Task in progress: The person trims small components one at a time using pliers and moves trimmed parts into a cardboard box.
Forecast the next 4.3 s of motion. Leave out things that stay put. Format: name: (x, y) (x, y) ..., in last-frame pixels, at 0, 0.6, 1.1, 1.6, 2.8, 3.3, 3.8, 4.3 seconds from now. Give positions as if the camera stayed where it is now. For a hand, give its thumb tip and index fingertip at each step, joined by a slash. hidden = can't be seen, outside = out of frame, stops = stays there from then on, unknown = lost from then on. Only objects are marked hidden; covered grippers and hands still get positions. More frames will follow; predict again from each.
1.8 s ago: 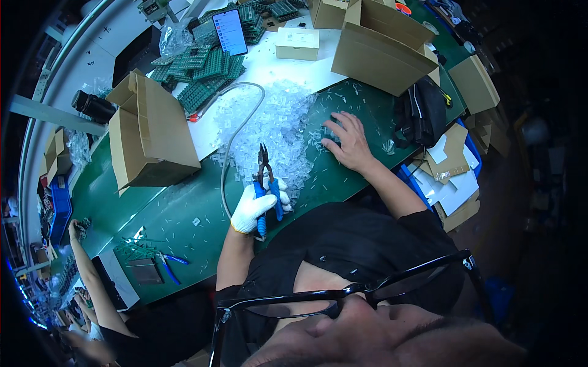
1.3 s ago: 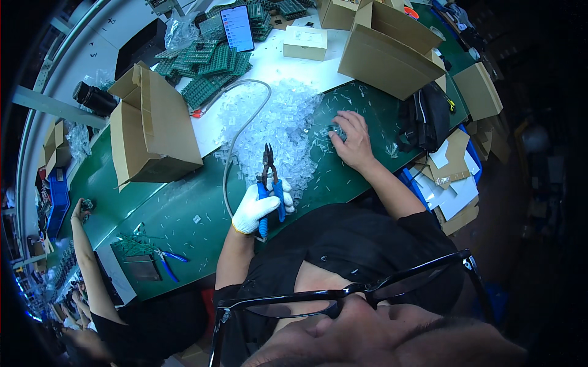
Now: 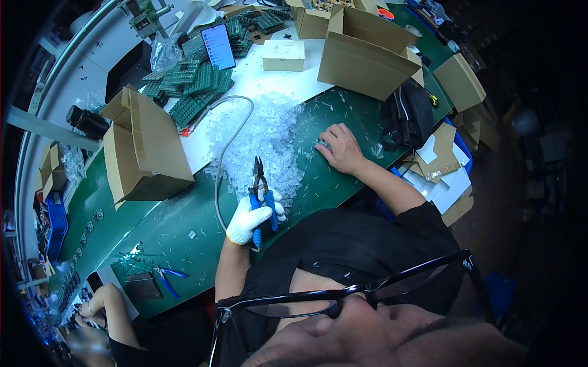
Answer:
blue-handled cutting pliers with cord: (261, 191) (261, 190) (255, 185) (220, 188) (227, 185) (226, 193) (229, 188) (229, 184)
handful of clear plastic parts: (328, 144) (328, 143) (327, 136) (333, 130) (136, 133) hidden hidden hidden
left hand: (270, 210)/(276, 196) (269, 208)/(277, 196) (254, 207)/(272, 194) (205, 205)/(243, 191) (218, 192)/(254, 184) (214, 201)/(250, 191) stops
right hand: (320, 148)/(323, 139) (321, 139)/(323, 136) (320, 131)/(323, 132) (327, 123)/(327, 122) (131, 149)/(138, 125) (136, 133)/(133, 122) (352, 151)/(348, 135) (348, 143)/(346, 136)

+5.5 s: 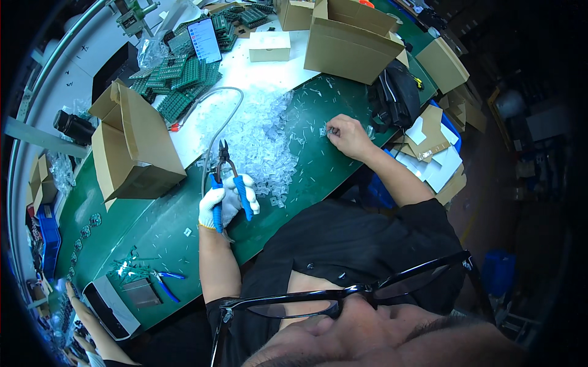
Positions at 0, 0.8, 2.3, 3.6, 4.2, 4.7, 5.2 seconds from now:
blue-handled cutting pliers with cord: (227, 174) (227, 175) (229, 172) (243, 165) (240, 167) (243, 164) (245, 166)
small bunch of clear plastic parts: (328, 131) (324, 132) (344, 121) (134, 115) hidden hidden hidden
left hand: (217, 191)/(249, 181) (218, 192)/(250, 182) (220, 189)/(252, 179) (242, 171)/(267, 170) (239, 168)/(265, 169) (243, 169)/(267, 170) (246, 170)/(268, 172)
right hand: (331, 134)/(329, 129) (323, 135)/(321, 132) (338, 123)/(338, 118) (130, 126)/(136, 117) (129, 137)/(119, 105) (146, 110)/(130, 92) (150, 114)/(140, 105)

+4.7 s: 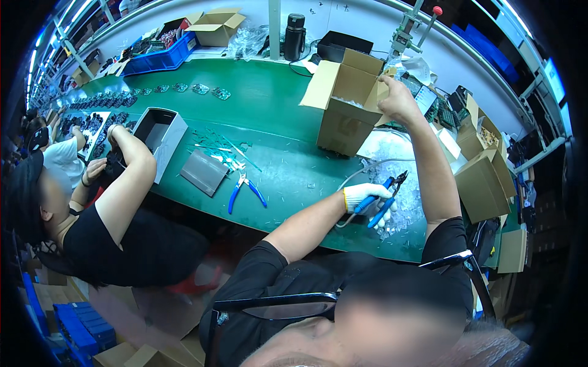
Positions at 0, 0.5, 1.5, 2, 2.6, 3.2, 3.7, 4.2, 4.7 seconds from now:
blue-handled cutting pliers with cord: (389, 191) (389, 193) (388, 193) (391, 196) (391, 194) (383, 186) (370, 182) (372, 174) (374, 166)
open cardboard box of clear parts: (350, 106) (349, 104) (336, 94) (341, 90) (350, 102) (342, 106) stops
left hand: (388, 193)/(394, 209) (389, 196)/(394, 211) (388, 196)/(394, 210) (392, 196)/(396, 211) (393, 197)/(397, 210) (386, 185)/(394, 201) (367, 185)/(384, 200) (365, 175)/(380, 186) (358, 172)/(382, 181)
right hand: (383, 99)/(381, 77) (378, 103)/(373, 90) (368, 72)/(353, 58) (373, 76)/(365, 77) (377, 83)/(371, 80) (390, 113)/(381, 111) (458, 235)/(461, 223) (478, 229)/(481, 225) (384, 236)/(391, 219)

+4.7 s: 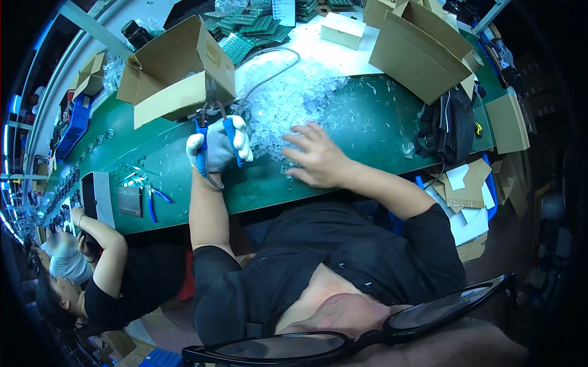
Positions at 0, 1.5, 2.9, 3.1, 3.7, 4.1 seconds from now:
blue-handled cutting pliers with cord: (214, 117) (203, 123) (254, 132) (255, 152) (252, 163) (253, 161)
pile of clear plastic parts: (289, 103) (299, 106) (301, 94) stops
small clear plastic square: hidden hidden (316, 89) (290, 123) (281, 139) (281, 141)
left hand: (194, 138)/(242, 123) (180, 147)/(236, 124) (260, 156)/(251, 126) (261, 170)/(247, 138) (258, 180)/(242, 150) (259, 182)/(245, 154)
right hand: (292, 174)/(286, 152) (276, 138)/(270, 113) (317, 92)/(315, 88) (291, 130)/(289, 118) (286, 140)/(280, 134) (286, 139)/(281, 125)

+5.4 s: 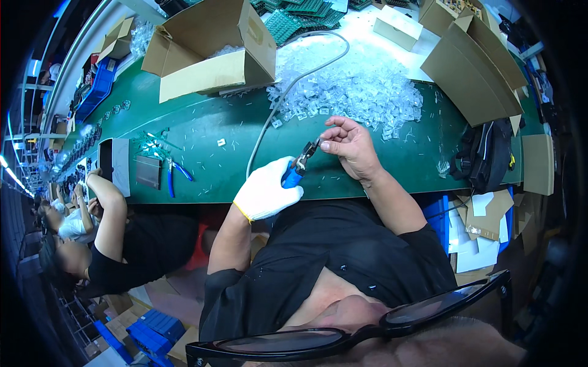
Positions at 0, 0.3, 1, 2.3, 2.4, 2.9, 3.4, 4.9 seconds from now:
blue-handled cutting pliers with cord: (299, 165) (300, 165) (301, 165) (274, 156) (274, 156) (280, 159) (291, 163) (284, 156)
small clear plastic square: (319, 141) (321, 141) (322, 140) (306, 152) stops
small clear plastic square: hidden hidden hidden hidden hidden (336, 120) (330, 129) (319, 142)
left hand: (300, 189)/(294, 171) (300, 189)/(293, 174) (302, 188)/(290, 174) (281, 172)/(288, 161) (280, 173)/(289, 162) (288, 178)/(292, 166) (296, 185)/(294, 169) (291, 173)/(296, 164)
right hand: (324, 145)/(326, 122) (325, 146)/(325, 122) (328, 145)/(326, 121) (311, 157)/(310, 143) (317, 150)/(317, 138) (342, 127)/(338, 115) (332, 130)/(328, 115) (320, 145)/(320, 140)

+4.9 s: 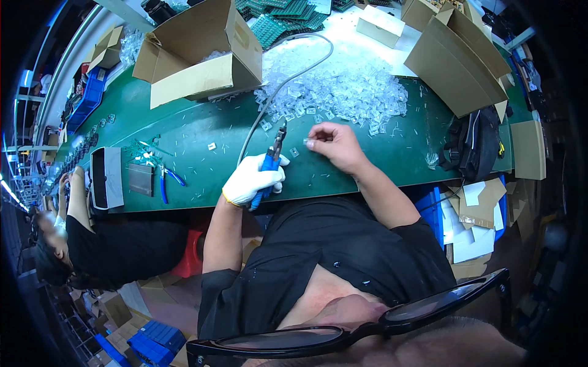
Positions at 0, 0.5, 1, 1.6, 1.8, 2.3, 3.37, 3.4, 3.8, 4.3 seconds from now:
blue-handled cutting pliers with cord: (274, 157) (277, 157) (285, 161) (291, 160) (291, 161) (294, 161) (291, 165) (291, 166) (291, 169) (257, 161)
small clear plastic square: hidden (317, 118) (312, 131) (311, 132) (311, 136) (312, 136) (309, 140) (309, 141) (309, 143) (306, 153)
left hand: (281, 173)/(286, 165) (283, 176)/(287, 166) (291, 179)/(292, 168) (294, 182)/(291, 168) (294, 183)/(289, 171) (298, 184)/(287, 173) (283, 182)/(279, 169) (283, 182)/(278, 169) (282, 184)/(279, 174) (262, 178)/(277, 164)
right hand: (308, 144)/(309, 140) (320, 124)/(319, 113) (316, 133)/(313, 126) (317, 133)/(317, 122) (315, 136)/(316, 127) (317, 138)/(319, 130) (314, 149)/(321, 141) (314, 150)/(321, 142) (314, 153)/(319, 144) (312, 156)/(312, 149)

